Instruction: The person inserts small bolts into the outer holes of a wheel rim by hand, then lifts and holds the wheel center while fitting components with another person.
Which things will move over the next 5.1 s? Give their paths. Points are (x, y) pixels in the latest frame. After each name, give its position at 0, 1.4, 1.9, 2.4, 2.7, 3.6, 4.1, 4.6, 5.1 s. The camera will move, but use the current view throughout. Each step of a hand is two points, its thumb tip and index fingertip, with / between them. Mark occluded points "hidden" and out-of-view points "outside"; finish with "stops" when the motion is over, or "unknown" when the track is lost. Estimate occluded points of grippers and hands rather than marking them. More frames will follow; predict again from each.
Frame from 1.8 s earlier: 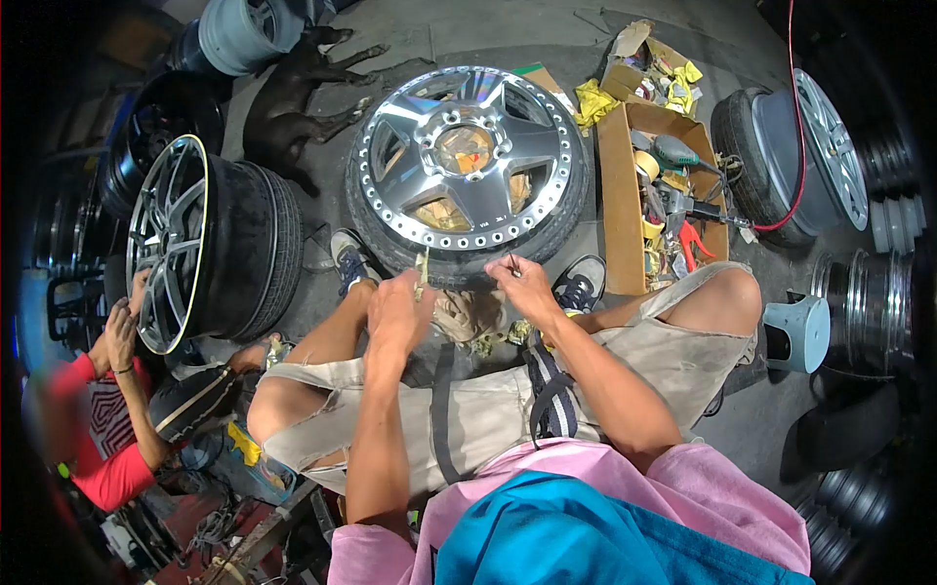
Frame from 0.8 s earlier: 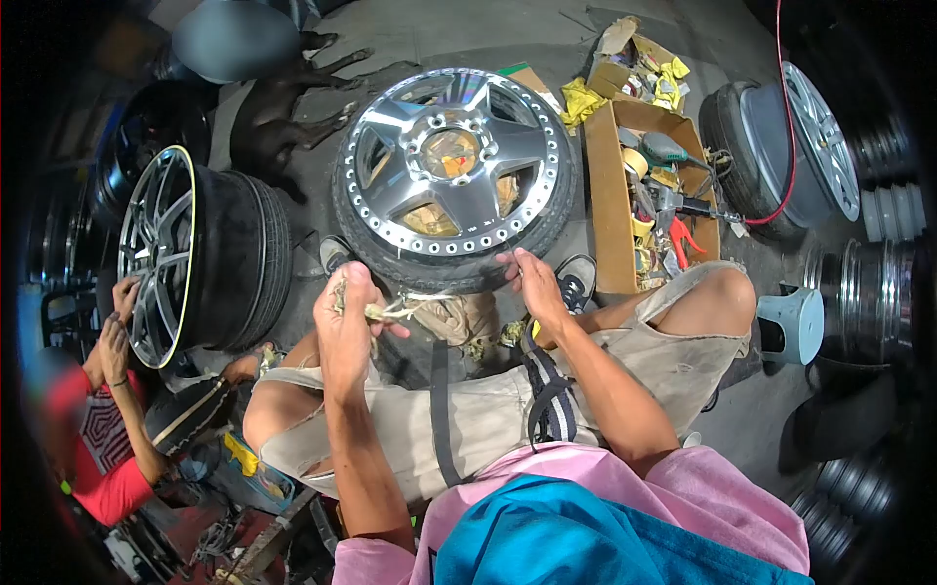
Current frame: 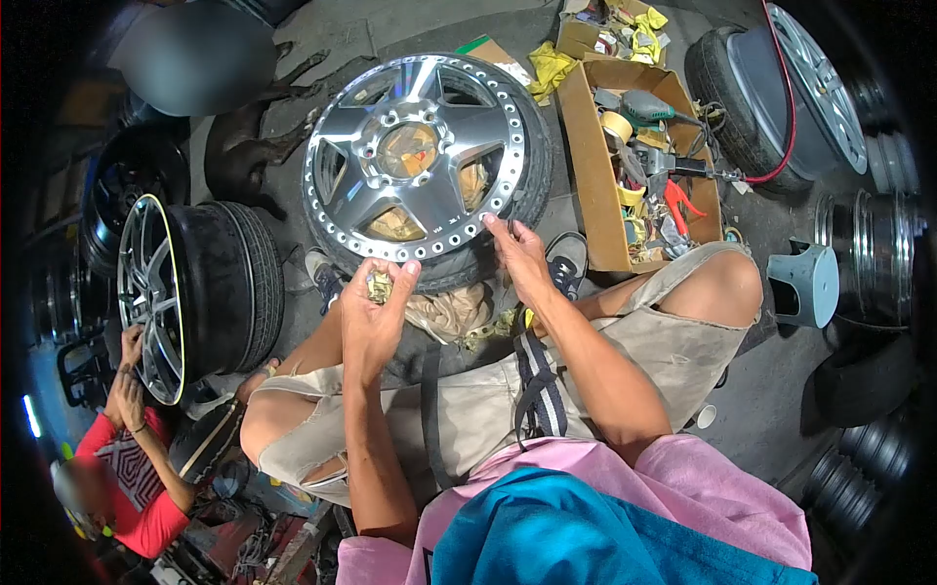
strip of yellowish masking tape: (379, 287) (393, 295) (398, 298) (428, 290) (426, 296) (422, 300) (419, 307) (424, 309) (371, 286)
small thin blade tool: (509, 234) (508, 238) (509, 236) (513, 259) (513, 253) (496, 262) (493, 259) (503, 262) (498, 270)
left hand: (412, 266)/(401, 284) (415, 274)/(406, 303) (419, 276)/(411, 298) (446, 276)/(445, 273) (444, 282)/(443, 281) (439, 287)/(440, 283) (436, 295)/(437, 292) (437, 302)/(437, 297) (361, 268)/(363, 273)
right hand: (490, 218)/(491, 233) (489, 224)/(489, 229) (488, 222)/(489, 228) (507, 213)/(504, 222) (499, 210)/(497, 214) (502, 215)/(497, 218) (505, 211)/(501, 214) (503, 214)/(503, 214) (496, 221)/(497, 229)

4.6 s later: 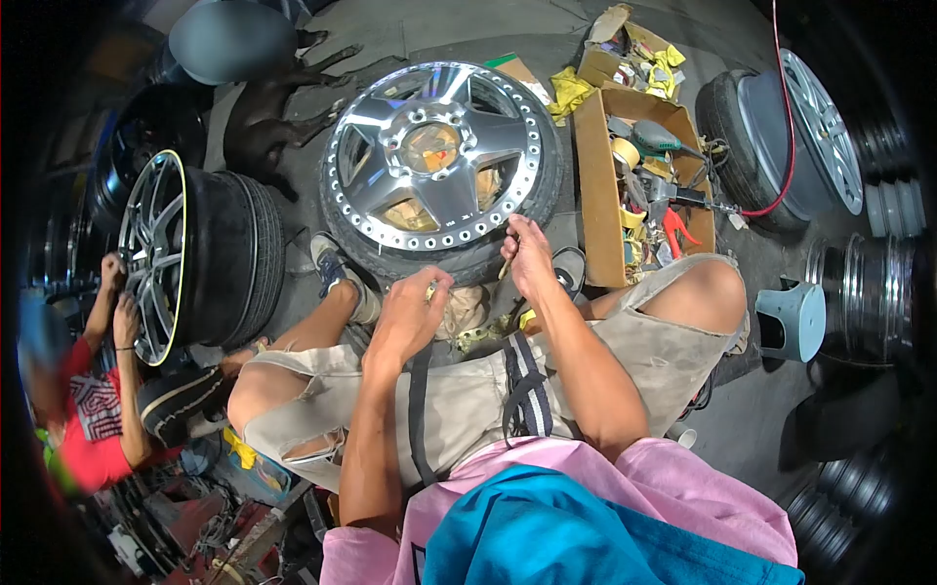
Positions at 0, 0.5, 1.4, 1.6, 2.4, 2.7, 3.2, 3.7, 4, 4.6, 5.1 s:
strip of yellowish masking tape: (430, 291) (377, 270) (392, 279) (410, 289) (381, 265) (382, 265) (387, 269) (384, 264) hidden hidden hidden
left hand: (444, 285)/(444, 282) (370, 250)/(370, 257) (384, 261)/(388, 272) (409, 270)/(404, 271) (375, 235)/(382, 241) (377, 239)/(382, 240) (378, 245)/(383, 245) (378, 243)/(379, 244) (393, 273)/(399, 271) (492, 271)/(487, 276) (474, 264)/(481, 237)
right hand: (512, 217)/(512, 218) (504, 223)/(505, 230) (516, 228)/(506, 237) (520, 233)/(506, 238) (507, 235)/(495, 243) (500, 236)/(491, 246) (499, 238)/(489, 247) (502, 240)/(494, 250) (520, 230)/(507, 231) (500, 240)/(504, 239) (495, 242)/(500, 242)

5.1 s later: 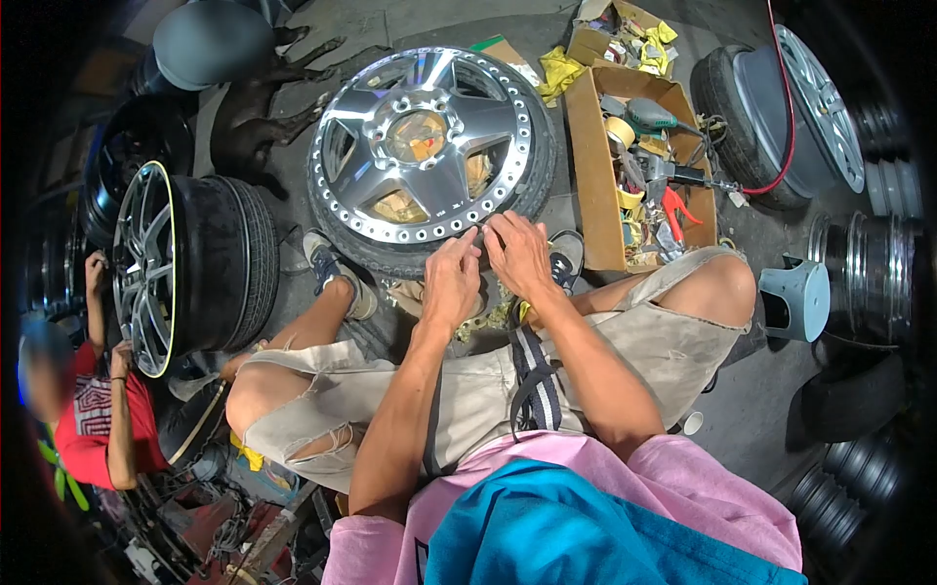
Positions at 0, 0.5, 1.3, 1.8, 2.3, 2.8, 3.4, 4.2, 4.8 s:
small thin blade tool: hidden hidden (522, 240) (518, 221) hidden hidden hidden hidden (513, 217)
left hand: (467, 254)/(474, 226) (471, 251)/(475, 222) (479, 234)/(479, 240) (476, 248)/(474, 248) (498, 252)/(496, 256) (507, 244)/(502, 253) (512, 253)/(504, 263) (502, 254)/(492, 262) (497, 260)/(484, 267)
right hand: (489, 230)/(493, 230) (490, 230)/(493, 229) (512, 227)/(512, 232) (520, 223)/(514, 232) (508, 217)/(510, 217) (507, 213)/(511, 214) (504, 215)/(508, 218) (516, 201)/(517, 220) (492, 210)/(491, 217)

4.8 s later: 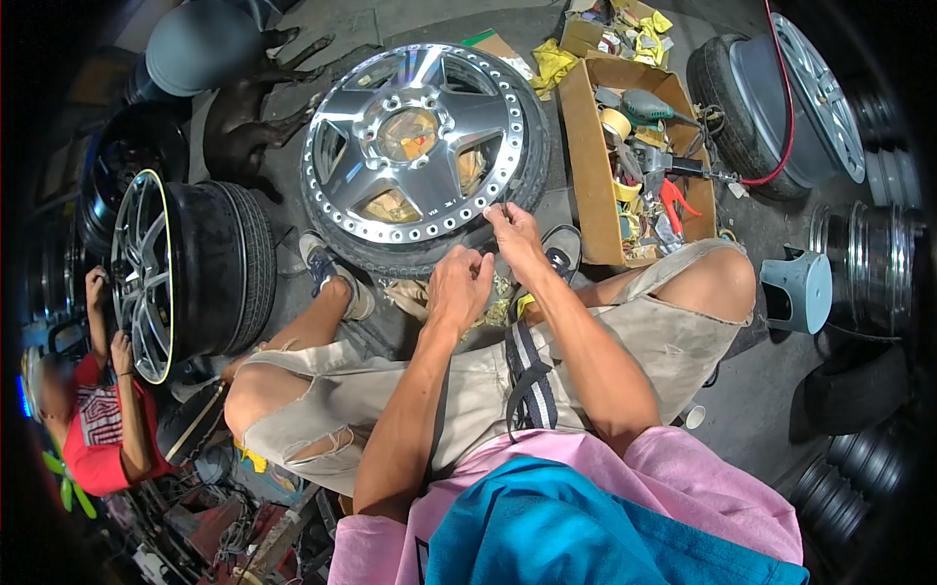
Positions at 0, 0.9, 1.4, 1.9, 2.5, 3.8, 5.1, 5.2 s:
small thin blade tool: (507, 214) (502, 246) hidden hidden (548, 99) hidden hidden hidden
left hand: (490, 258)/(478, 266) (463, 235)/(468, 241) (458, 269)/(460, 273) (468, 278)/(455, 284) (369, 229)/(341, 250) (324, 166)/(323, 176) (376, 288)/(369, 304) (383, 298)/(383, 303)
right hand: (485, 207)/(484, 214) (478, 250)/(488, 258) (513, 211)/(512, 222) (526, 194)/(511, 187) (548, 106)/(538, 94) (522, 137)/(517, 161) (413, 260)/(404, 249) (405, 261)/(395, 248)

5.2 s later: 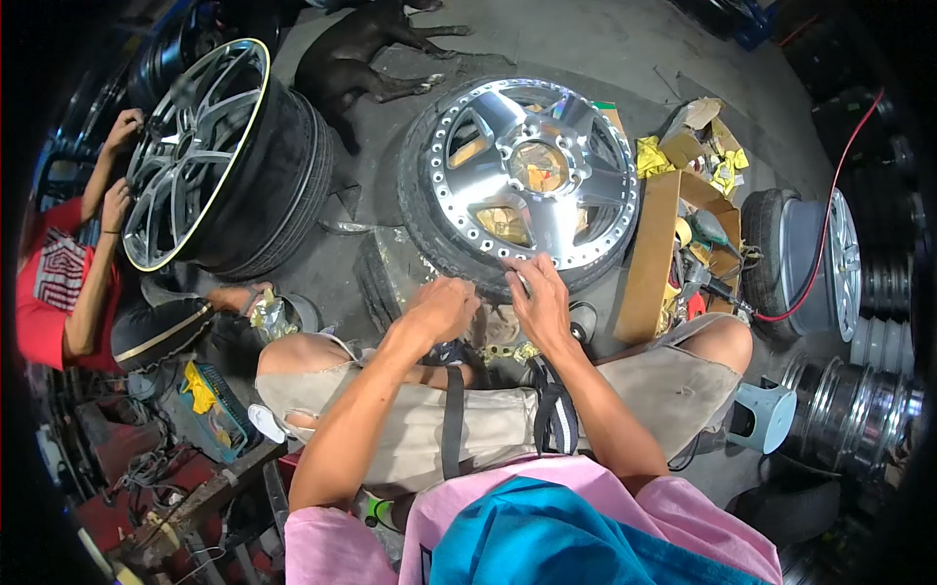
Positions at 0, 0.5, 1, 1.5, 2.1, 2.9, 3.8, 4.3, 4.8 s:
left hand: (472, 300)/(466, 304) (469, 283)/(472, 256) (476, 282)/(477, 255) (475, 283)/(477, 256) (476, 278)/(479, 252) (475, 278)/(478, 252) (487, 240)/(463, 268) (503, 250)/(489, 256) (523, 240)/(505, 249)
right hand: (514, 276)/(511, 260) (501, 272)/(498, 253) (498, 272)/(496, 255) (504, 274)/(502, 255) (492, 276)/(492, 259) (492, 276)/(492, 258) (552, 270)/(550, 259) (554, 164)/(544, 156) (533, 152)/(524, 146)

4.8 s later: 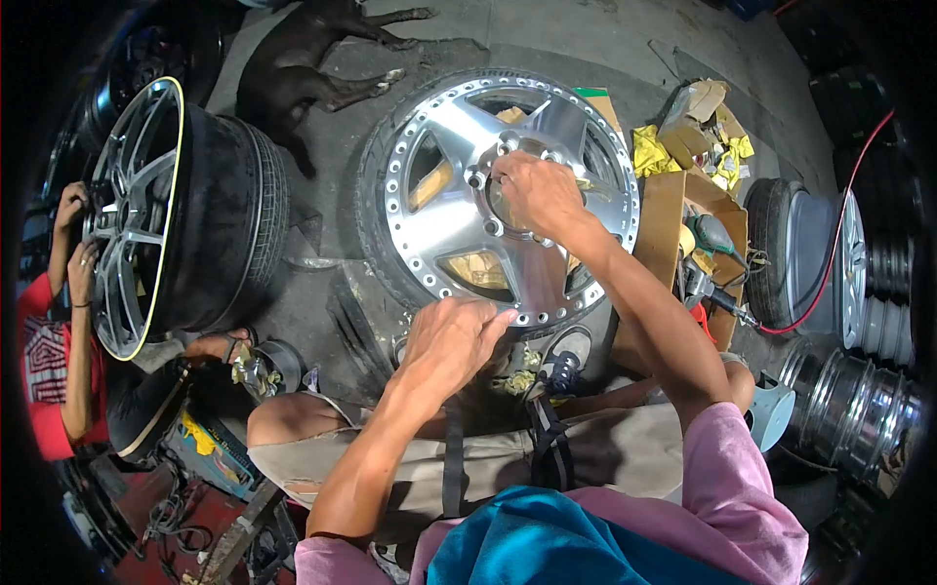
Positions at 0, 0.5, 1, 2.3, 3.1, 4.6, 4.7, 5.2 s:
chrome five-spoke wheel center: (515, 199) (514, 198) (515, 198) (514, 196) (514, 196) (522, 212) (526, 216) (524, 239)
right hand: (513, 183)/(501, 172) (506, 181)/(496, 172) (504, 181)/(494, 175) (492, 178)/(491, 172) (506, 189)/(508, 185) (620, 228)/(630, 222) (620, 247)/(630, 244) (610, 292)/(613, 291)

